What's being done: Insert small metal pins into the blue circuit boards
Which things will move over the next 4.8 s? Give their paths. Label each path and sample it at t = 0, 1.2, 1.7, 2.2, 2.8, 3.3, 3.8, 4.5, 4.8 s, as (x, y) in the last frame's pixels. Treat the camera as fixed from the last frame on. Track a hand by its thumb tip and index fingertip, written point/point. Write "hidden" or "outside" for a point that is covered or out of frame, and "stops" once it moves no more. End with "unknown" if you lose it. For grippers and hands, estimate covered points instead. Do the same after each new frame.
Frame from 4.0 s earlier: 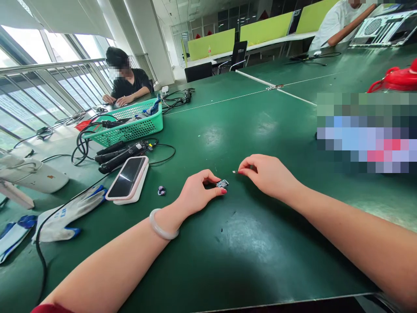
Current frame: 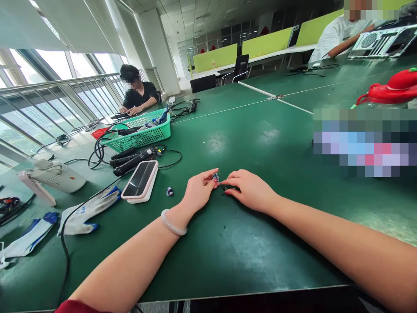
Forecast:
small blue circuit board: (216, 177) (224, 183) (226, 184) (225, 187) (216, 182) (219, 182) (221, 184) (215, 180) (215, 181)
left hand: (215, 181)/(218, 169) (225, 188)/(227, 178) (227, 190)/(231, 177) (228, 193)/(230, 175) (218, 185)/(222, 181) (219, 184)/(222, 177) (225, 189)/(225, 181) (218, 184)/(213, 179) (219, 185)/(214, 180)
right hand: (226, 190)/(221, 186) (232, 185)/(230, 185) (232, 185)/(230, 185) (231, 187)/(228, 190) (231, 190)/(229, 193) (233, 187)/(234, 194) (230, 184)/(227, 188) (225, 194)/(223, 191) (225, 193)/(225, 196)

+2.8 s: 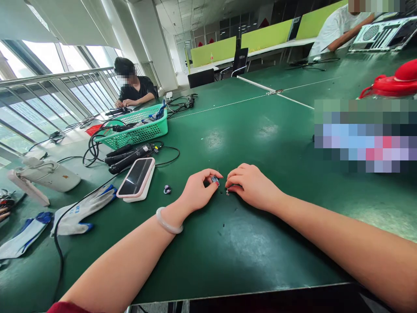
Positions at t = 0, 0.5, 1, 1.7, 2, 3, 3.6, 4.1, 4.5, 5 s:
small blue circuit board: (214, 179) (218, 180) (220, 182) (213, 177) (214, 178) (221, 181) (221, 183) (222, 187) stops
left hand: (217, 182)/(221, 179) (218, 181)/(221, 174) (224, 187)/(224, 178) (217, 182)/(211, 177) (218, 182)/(212, 177) (226, 183)/(219, 180) (225, 189)/(219, 182) stops
right hand: (230, 187)/(228, 191) (232, 184)/(233, 192) (229, 182)/(226, 185) (224, 192)/(222, 189) (223, 190)/(224, 194) (232, 183)/(225, 182) (229, 189)/(232, 193) (231, 183)/(229, 189) (237, 182)/(234, 186) (236, 185)/(238, 191)

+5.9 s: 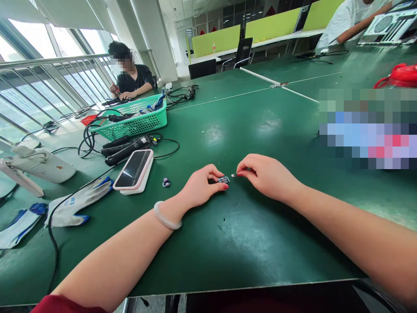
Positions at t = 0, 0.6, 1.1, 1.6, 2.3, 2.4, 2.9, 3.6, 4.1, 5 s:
small blue circuit board: (223, 180) (224, 178) (219, 175) (183, 164) (187, 159) (197, 163) (225, 171) (224, 173) (227, 173) (229, 177)
small silver metal pin: (233, 175) (225, 177) hidden hidden hidden hidden hidden (246, 188) stops
left hand: (228, 187)/(221, 180) (227, 185)/(222, 179) (219, 172)/(221, 169) (184, 166)/(187, 165) (192, 158)/(196, 156) (204, 162)/(209, 161) (226, 170)/(229, 165) (225, 175)/(230, 169) (230, 180)/(231, 168) (229, 184)/(235, 168)
right hand: (241, 172)/(240, 177) (231, 178)/(228, 175) (225, 181)/(229, 181) (240, 165)/(245, 173) (234, 171)/(238, 180) (232, 173)/(235, 180) (241, 184)/(231, 178) (241, 175)/(235, 176) (234, 175)/(232, 175) (236, 177)/(234, 180)

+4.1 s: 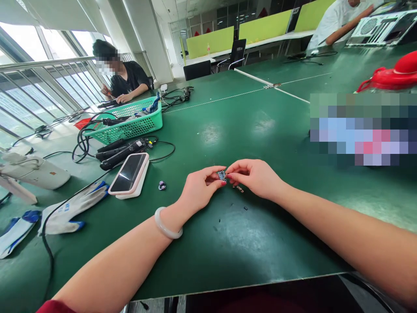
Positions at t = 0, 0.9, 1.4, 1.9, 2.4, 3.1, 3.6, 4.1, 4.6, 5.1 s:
small silver metal pin: (240, 189) (240, 189) (240, 189) (240, 189) (239, 188) (238, 188) (236, 185) (237, 183) (237, 185) (232, 180)
left hand: (224, 182)/(225, 170) (224, 186)/(229, 170) (222, 182)/(223, 174) (223, 182)/(225, 175) (221, 185)/(222, 177) stops
right hand: (228, 177)/(227, 177) (231, 178)/(228, 182) (240, 180)/(237, 185) (236, 182)/(235, 188) (229, 175)/(227, 182) (238, 189)/(240, 190) (238, 180)/(237, 187) (239, 184)/(242, 186) (238, 188)/(239, 186) (240, 184)/(241, 189)

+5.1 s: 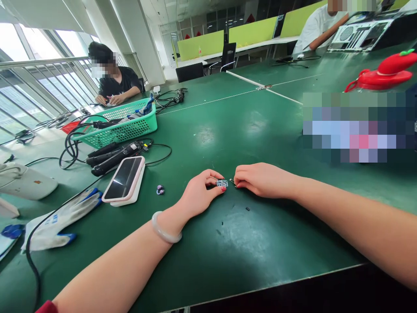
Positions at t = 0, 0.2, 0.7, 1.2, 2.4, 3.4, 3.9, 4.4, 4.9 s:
small silver metal pin: (233, 182) (230, 182) (231, 181) (233, 181) (233, 181) (234, 182) (236, 180) (238, 178) (225, 187)
right hand: (241, 186)/(241, 190) (235, 182)/(235, 187) (229, 182)/(227, 187) (242, 205)/(246, 210) (237, 190)/(244, 197) (235, 177)/(239, 182) (245, 176)/(238, 180) (245, 174)/(245, 180) (234, 181)/(232, 186)

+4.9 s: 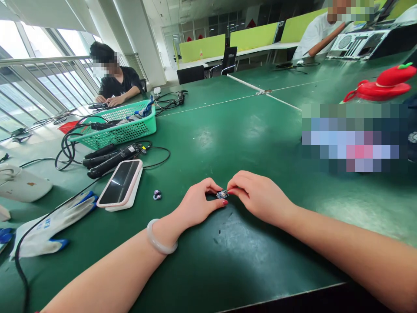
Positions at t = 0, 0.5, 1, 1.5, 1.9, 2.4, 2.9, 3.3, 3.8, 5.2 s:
small blue circuit board: (222, 195) (221, 192) (220, 189) (181, 172) (171, 170) (175, 173) (193, 173) (218, 180) (210, 177) (223, 184)
left hand: (228, 202)/(220, 195) (227, 200)/(219, 192) (227, 192)/(227, 183) (186, 174)/(186, 167) (173, 172)/(176, 166) (179, 174)/(179, 170) (200, 173)/(202, 169) (223, 182)/(225, 175) (214, 176)/(218, 174) (228, 193)/(226, 175)
right hand: (233, 188)/(231, 193) (230, 191)/(226, 188) (223, 194)/(227, 193) (229, 183)/(231, 188) (234, 180)/(233, 186) (234, 182)/(233, 188) (230, 186)/(230, 190) (229, 187)/(221, 181) (228, 185)/(225, 188) (228, 184)/(232, 188)

